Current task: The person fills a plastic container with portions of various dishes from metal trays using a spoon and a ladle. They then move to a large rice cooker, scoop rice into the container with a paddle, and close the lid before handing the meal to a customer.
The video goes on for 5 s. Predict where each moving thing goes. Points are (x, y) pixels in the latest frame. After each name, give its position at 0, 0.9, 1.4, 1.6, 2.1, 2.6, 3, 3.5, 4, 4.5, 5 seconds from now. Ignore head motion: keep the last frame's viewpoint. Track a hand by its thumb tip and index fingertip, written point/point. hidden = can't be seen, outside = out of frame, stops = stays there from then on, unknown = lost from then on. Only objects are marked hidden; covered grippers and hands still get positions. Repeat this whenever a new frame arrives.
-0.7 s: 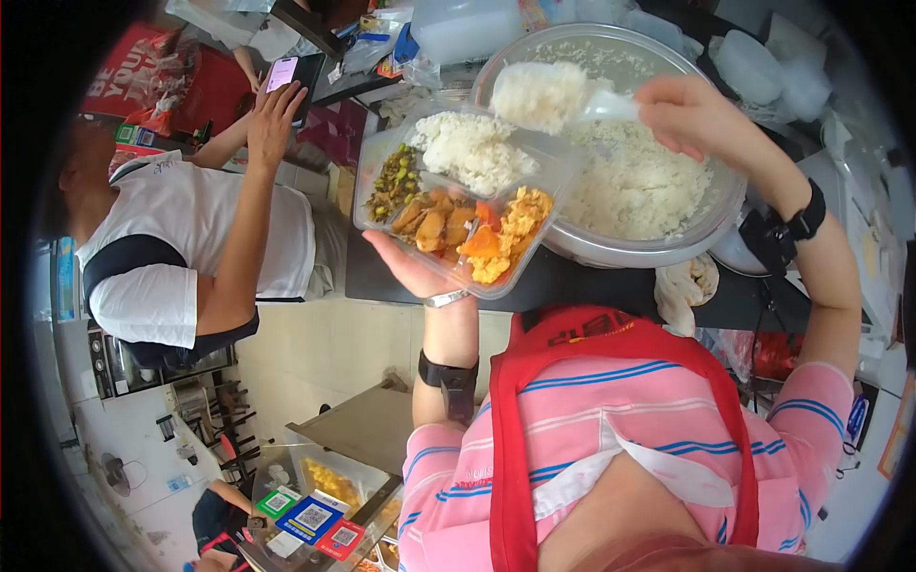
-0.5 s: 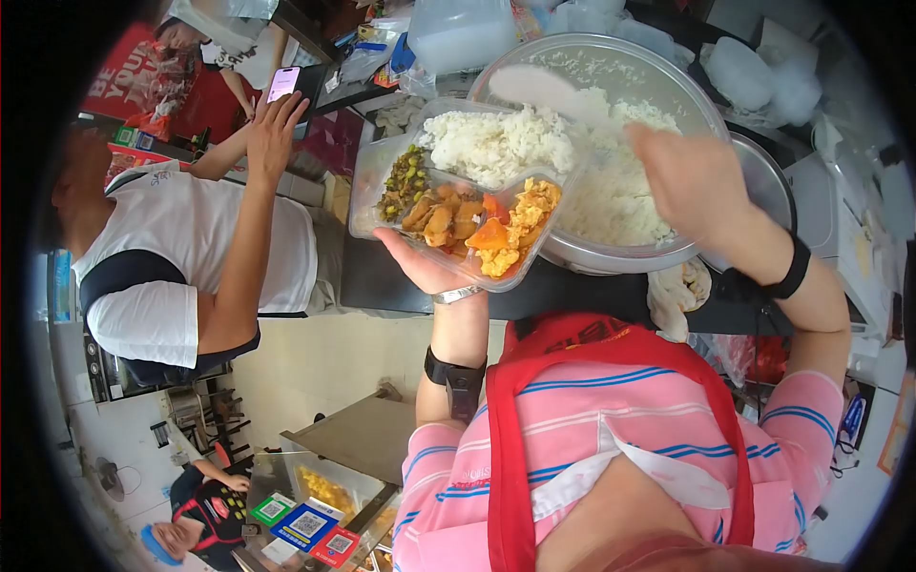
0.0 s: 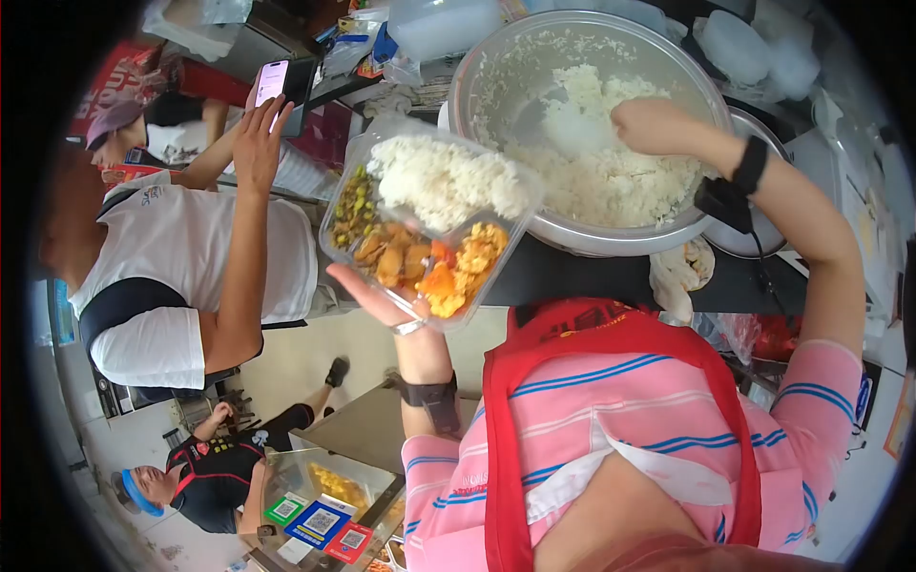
clear plastic compartment meal container: (429, 222) (510, 192) (513, 194) (511, 203) (512, 204) (405, 253) (375, 174) (373, 165) stops
white plastic rice paddle: (591, 129) (570, 80) (574, 78) (574, 110) (609, 154) (639, 163) (597, 126) stops
clear plastic container lid: hidden hidden hidden hidden hidden hidden hidden (427, 2) (429, 2) outside (334, 119)
left hand: (329, 273)/(372, 216) (390, 208)/(456, 156) (378, 214)/(441, 162) (378, 219)/(445, 167) (383, 235)/(439, 179) (328, 273)/(368, 240) (310, 172)/(347, 156) (310, 142)/(352, 146) (317, 166)/(333, 172) (308, 192)/(320, 191) (299, 150)/(310, 136)
right hand: (629, 129)/(630, 129) (632, 125)/(626, 111) (681, 144)/(638, 102) (664, 146)/(624, 112) (702, 196)/(671, 166) (709, 164)/(697, 148) (625, 61)/(621, 49) (460, 2)/outside (458, 5)/(453, 2) outside (393, 168)/(393, 161)

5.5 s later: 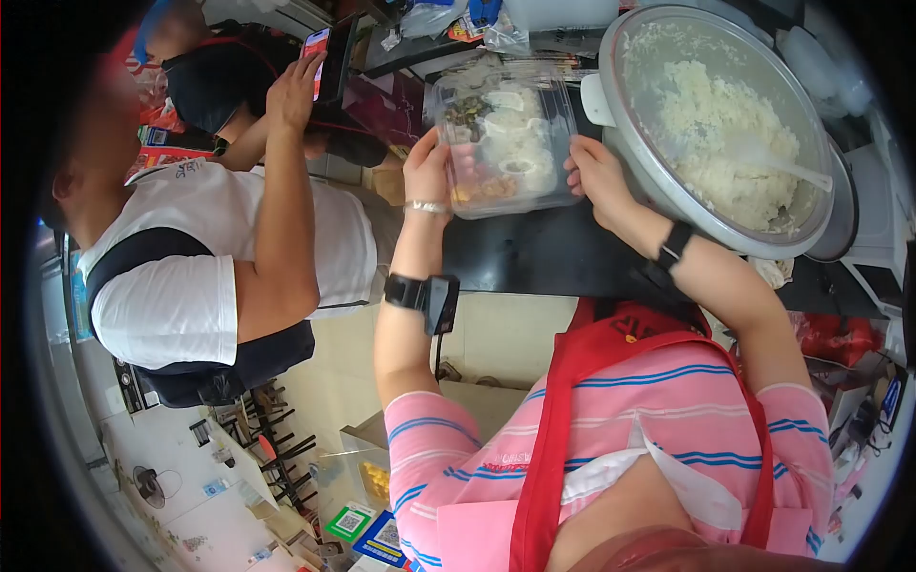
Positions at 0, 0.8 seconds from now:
clear plastic container lid: (508, 139) (482, 148)
left hand: (443, 144)/(445, 127) (430, 155)/(432, 148)
right hand: (567, 148)/(567, 143) (534, 148)/(531, 150)

